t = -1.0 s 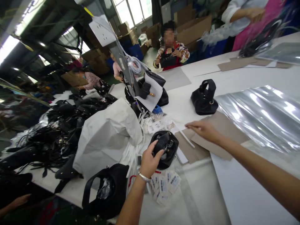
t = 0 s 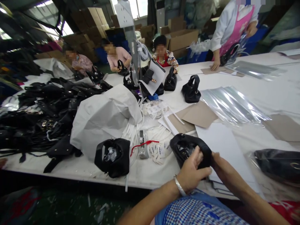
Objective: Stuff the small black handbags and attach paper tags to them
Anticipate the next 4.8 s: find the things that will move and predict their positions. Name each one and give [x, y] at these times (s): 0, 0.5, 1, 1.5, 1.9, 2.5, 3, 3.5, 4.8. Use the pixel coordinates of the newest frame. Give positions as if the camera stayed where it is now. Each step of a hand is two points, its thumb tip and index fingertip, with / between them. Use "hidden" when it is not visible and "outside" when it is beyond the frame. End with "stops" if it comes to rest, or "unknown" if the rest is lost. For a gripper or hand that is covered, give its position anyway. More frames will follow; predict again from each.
small black handbag: [190, 152] [188, 171] [183, 174] [184, 173] [185, 172] [183, 174] [182, 166] [185, 163] [185, 163]
paper tag with string: hidden hidden hidden hidden hidden [168, 135] [166, 132] [173, 177] [171, 165]
left hand: [217, 173]/[205, 144] [157, 154]/[159, 152] [167, 146]/[167, 145] [170, 140]/[170, 138] [171, 138]/[171, 138] [171, 133]/[171, 133] [168, 130]/[168, 130] [171, 181]/[173, 180] [166, 160]/[170, 160]
right hand: [212, 154]/[201, 149] [197, 165]/[201, 172] [186, 189]/[184, 182] [184, 188]/[184, 189] [185, 185]/[185, 187] [188, 172]/[187, 179] [187, 163]/[188, 166] [173, 176]/[163, 173] [176, 175]/[177, 174]

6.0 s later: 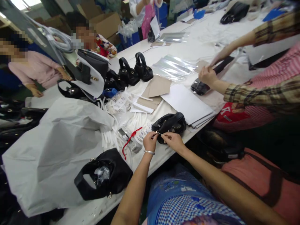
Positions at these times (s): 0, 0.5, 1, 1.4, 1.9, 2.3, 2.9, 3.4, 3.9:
paper tag with string: [159, 134] [160, 143] [164, 148] [161, 148] [162, 147] [163, 147] [160, 144] stops
left hand: [157, 135]/[158, 134] [160, 143]/[158, 143] [159, 146]/[160, 146] [157, 144]/[159, 144] [157, 144]/[157, 142] [160, 144]/[160, 141] [161, 143]/[158, 139] [159, 146]/[160, 141] [156, 142]/[156, 140]
right hand: [162, 136]/[161, 138] [162, 145]/[161, 145] [165, 150]/[166, 147] [164, 151]/[162, 147] [166, 149]/[164, 148] [166, 146]/[165, 145] [163, 146]/[162, 144] [161, 145]/[161, 144] [161, 147]/[162, 140]

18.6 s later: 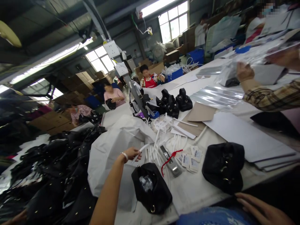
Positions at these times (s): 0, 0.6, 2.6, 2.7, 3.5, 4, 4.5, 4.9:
small black handbag: [224, 166] [224, 166] [232, 171] [232, 171] [231, 169] [230, 166] [232, 164] [232, 162]
white foam strip: [142, 149] [201, 179] [232, 158] [232, 159] [227, 155] [234, 151] [237, 153] [239, 152]
left hand: [143, 152]/[141, 156] [201, 190]/[198, 191] [239, 172]/[226, 168] [239, 171]/[227, 167] [229, 157]/[228, 156] [237, 161]/[238, 159] [232, 165]/[236, 164] [244, 187]/[234, 165]
right hand: [242, 205]/[236, 198] [260, 182]/[252, 173] unknown

